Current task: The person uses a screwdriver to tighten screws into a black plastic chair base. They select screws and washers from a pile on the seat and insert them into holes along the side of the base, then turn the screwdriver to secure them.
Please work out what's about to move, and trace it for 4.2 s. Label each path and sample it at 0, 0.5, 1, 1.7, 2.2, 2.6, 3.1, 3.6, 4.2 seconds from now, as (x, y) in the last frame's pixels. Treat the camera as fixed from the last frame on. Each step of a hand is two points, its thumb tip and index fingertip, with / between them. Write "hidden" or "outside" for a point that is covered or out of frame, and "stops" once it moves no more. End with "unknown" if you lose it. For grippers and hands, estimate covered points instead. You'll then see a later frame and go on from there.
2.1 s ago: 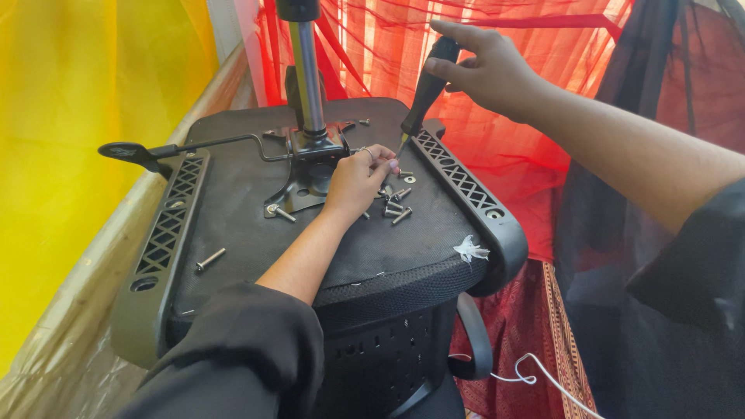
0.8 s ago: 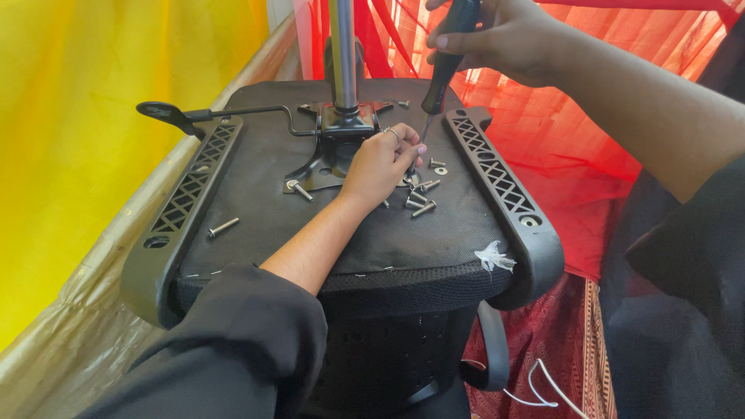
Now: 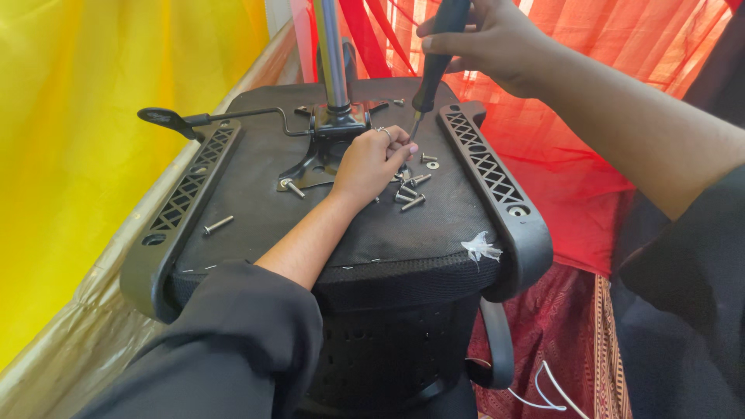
black-handled screwdriver: (433, 70) (468, 76) (495, 85) (546, 104) (551, 114) (549, 114) (550, 117) (557, 116) (561, 111)
silver screw: (404, 164) (437, 168) (527, 199) (525, 204) (525, 207) (523, 206) (525, 207) (529, 211) hidden
left hand: (412, 147)/(406, 149) (453, 146)/(442, 145) (542, 173)/(525, 167) (538, 189)/(515, 187) (542, 195)/(520, 191) (540, 196)/(520, 190) (542, 196)/(522, 190) (546, 198)/(524, 195) (552, 193)/(524, 193)
right hand: (428, 48)/(426, 32) (484, 31)/(486, 46) unknown

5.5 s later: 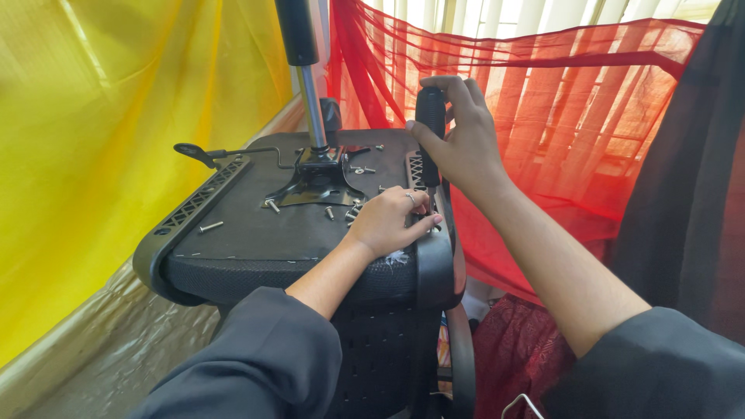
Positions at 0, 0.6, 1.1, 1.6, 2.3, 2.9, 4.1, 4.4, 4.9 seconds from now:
left hand: (439, 220)/(426, 210) (439, 221)/(426, 217) (429, 207)/(426, 207) (429, 212)/(427, 206) (421, 220)/(425, 211) (418, 219)/(426, 213) (428, 230)/(432, 220) stops

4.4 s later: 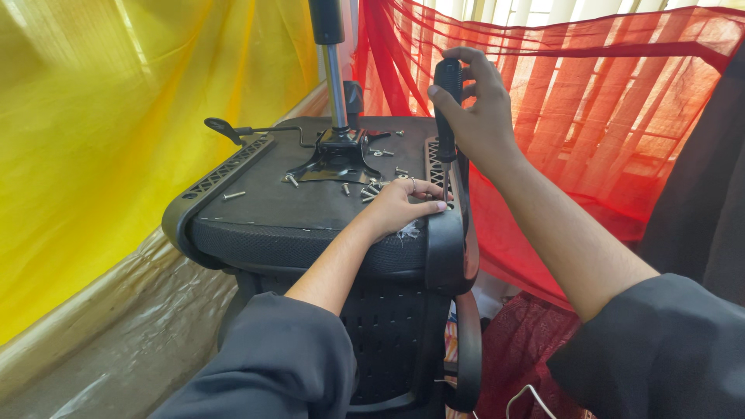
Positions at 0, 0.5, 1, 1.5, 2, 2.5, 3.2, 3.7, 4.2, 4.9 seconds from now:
left hand: (444, 208)/(448, 199) (444, 211)/(447, 199) (443, 210)/(445, 198) (442, 212)/(445, 199) (437, 211)/(443, 199) (435, 208)/(444, 199) (438, 208)/(444, 199) (438, 205)/(442, 196) (416, 161)/(424, 149) (470, 144)/(457, 111)
right hand: (432, 92)/(448, 55) (426, 101)/(450, 56) (428, 101)/(447, 57) (437, 94)/(444, 58) (440, 90)/(443, 58) (439, 90)/(441, 58) (420, 127)/(456, 62) (437, 134)/(446, 108) (444, 146)/(443, 132) (441, 170)/(444, 155)

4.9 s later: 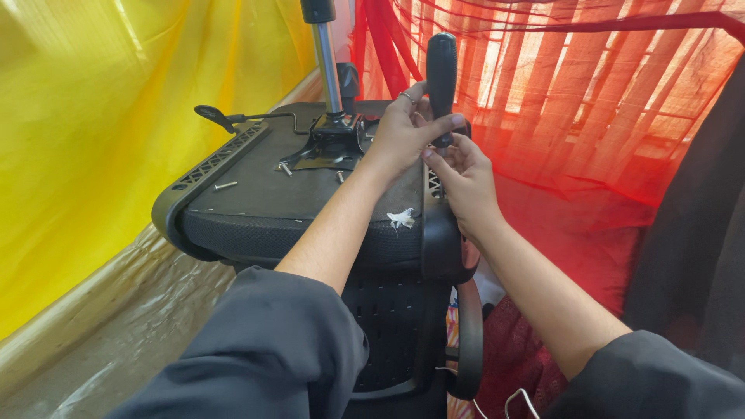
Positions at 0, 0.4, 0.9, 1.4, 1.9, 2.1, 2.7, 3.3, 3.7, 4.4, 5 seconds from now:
left hand: (458, 122)/(445, 87) (441, 117)/(431, 77) (453, 121)/(443, 85) (446, 132)/(438, 94) (434, 135)/(444, 112) (446, 140)/(441, 112) (446, 132)/(443, 111) (450, 137)/(442, 119) (443, 133)/(451, 114) (440, 134)/(445, 121) (437, 136)/(441, 115)
right hand: (428, 151)/(432, 136) (432, 150)/(432, 149) (434, 150)/(431, 150) (438, 151)/(432, 150) (437, 152)/(430, 152) (436, 153)/(429, 155) (437, 151)/(434, 162) (436, 153)/(430, 157) stops

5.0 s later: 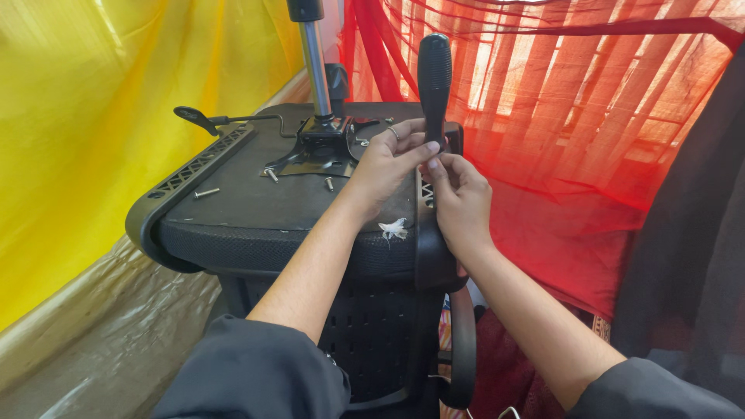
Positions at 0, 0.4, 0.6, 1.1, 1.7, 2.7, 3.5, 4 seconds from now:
black-handled screwdriver: (434, 116) (431, 117) (435, 119) (434, 116) (436, 122) (432, 131) (424, 141) (428, 105)
left hand: (435, 143)/(439, 121) (438, 147)/(439, 127) (440, 152)/(434, 126) (438, 153)/(430, 123) (443, 159)/(429, 127) (453, 144)/(424, 134) (417, 171)/(412, 142) (441, 206)/(414, 166)
right hand: (432, 160)/(427, 163) (431, 160)/(425, 161) (427, 162)/(425, 164) (428, 160)/(421, 162) (432, 163)/(427, 170) (429, 172)/(427, 158) (411, 155)/(422, 139) (414, 118)/(426, 112)

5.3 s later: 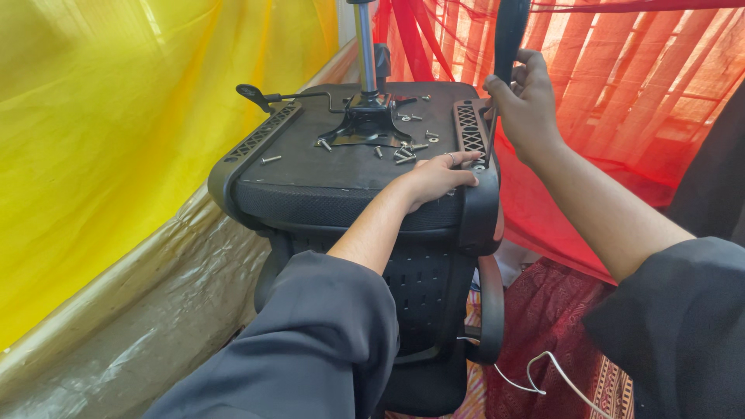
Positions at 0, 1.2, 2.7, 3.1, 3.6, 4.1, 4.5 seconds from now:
left hand: (476, 184)/(479, 154) (475, 187)/(477, 133) (472, 185)/(475, 138) stops
right hand: (490, 79)/(509, 55) (486, 72)/(503, 60) (496, 77)/(531, 14) (505, 67)/(549, 21) (523, 48)/outside (505, 24)/outside (520, 17)/outside

